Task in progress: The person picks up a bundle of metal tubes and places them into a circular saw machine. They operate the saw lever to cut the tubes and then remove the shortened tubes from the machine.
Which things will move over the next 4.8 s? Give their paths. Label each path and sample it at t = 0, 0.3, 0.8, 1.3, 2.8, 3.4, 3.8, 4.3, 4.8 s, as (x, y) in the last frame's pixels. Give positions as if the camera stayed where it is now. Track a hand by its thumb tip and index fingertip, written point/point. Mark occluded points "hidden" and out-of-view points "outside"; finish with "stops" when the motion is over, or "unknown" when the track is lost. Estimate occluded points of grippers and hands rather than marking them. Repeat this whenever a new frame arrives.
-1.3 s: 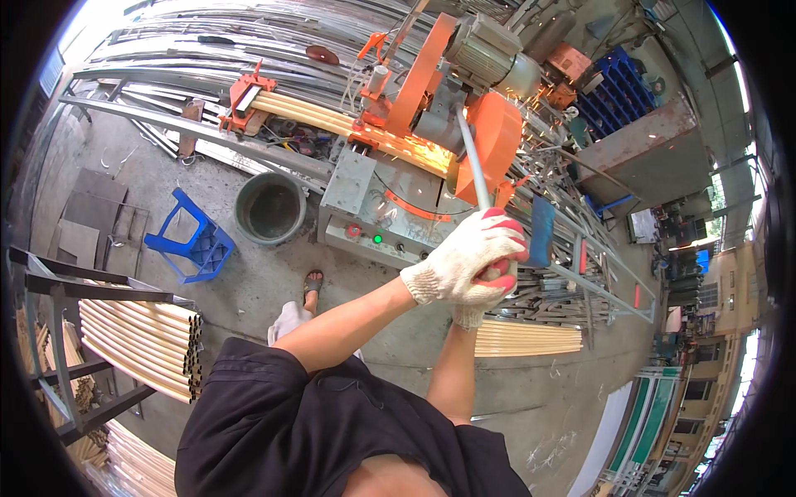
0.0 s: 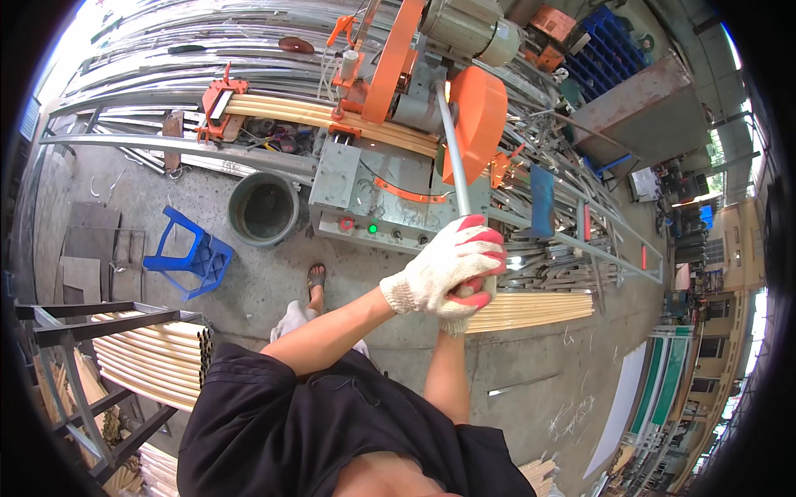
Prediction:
bundle of wood-coloured metal tubes: (330, 118) (330, 118) (330, 118) (330, 118) (330, 118) (335, 130) (329, 132) (284, 191) (203, 245)
orange circular saw head with lever: (453, 118) (453, 120) (449, 117) (456, 107) (501, 58) (473, 60) stops
left hand: (482, 300)/(502, 269) (477, 303)/(497, 272) (465, 306)/(485, 279) (474, 278)/(502, 221) outside (281, 120)/(295, 99) (282, 122)/(295, 106) (203, 220)/(201, 189) (198, 270)/(185, 258)
right hand: (455, 273)/(477, 251) (453, 276)/(474, 254) (441, 287)/(448, 269) (496, 297)/(483, 277) (529, 185)/(540, 178) (397, 245)/(407, 251) (394, 248)/(403, 258) (388, 312)/(396, 315) (399, 333)/(404, 334)

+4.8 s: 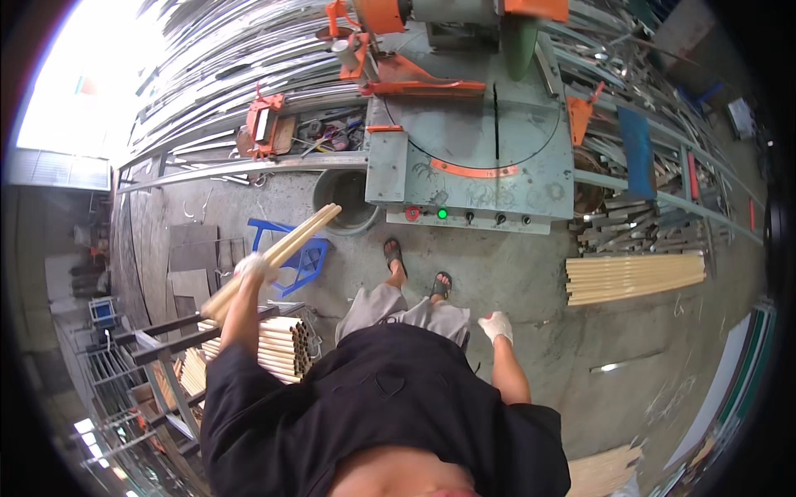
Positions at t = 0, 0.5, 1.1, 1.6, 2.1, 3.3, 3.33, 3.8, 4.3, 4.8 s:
bundle of wood-coloured metal tubes: (274, 258) (303, 322) (292, 401) (248, 373) (251, 369) (249, 377) (248, 376) (254, 372) hidden hidden
left hand: (271, 282)/(260, 271) (307, 348)/(302, 347) (328, 421)/(323, 429) (267, 370)/(268, 384) (281, 369)/(280, 376) (277, 373)/(280, 389) (277, 373)/(281, 390) (275, 373)/(282, 382) (367, 320)/(356, 317) (451, 296)/(444, 295)
right hand: (481, 321)/(488, 321) (503, 326)/(506, 327) (412, 273)/(417, 274) (381, 299)/(390, 298) (368, 316)/(375, 316) (380, 309)/(385, 308) (383, 312)/(388, 311) (441, 347)/(453, 347) (476, 409)/(473, 413) (516, 395)/(509, 398)

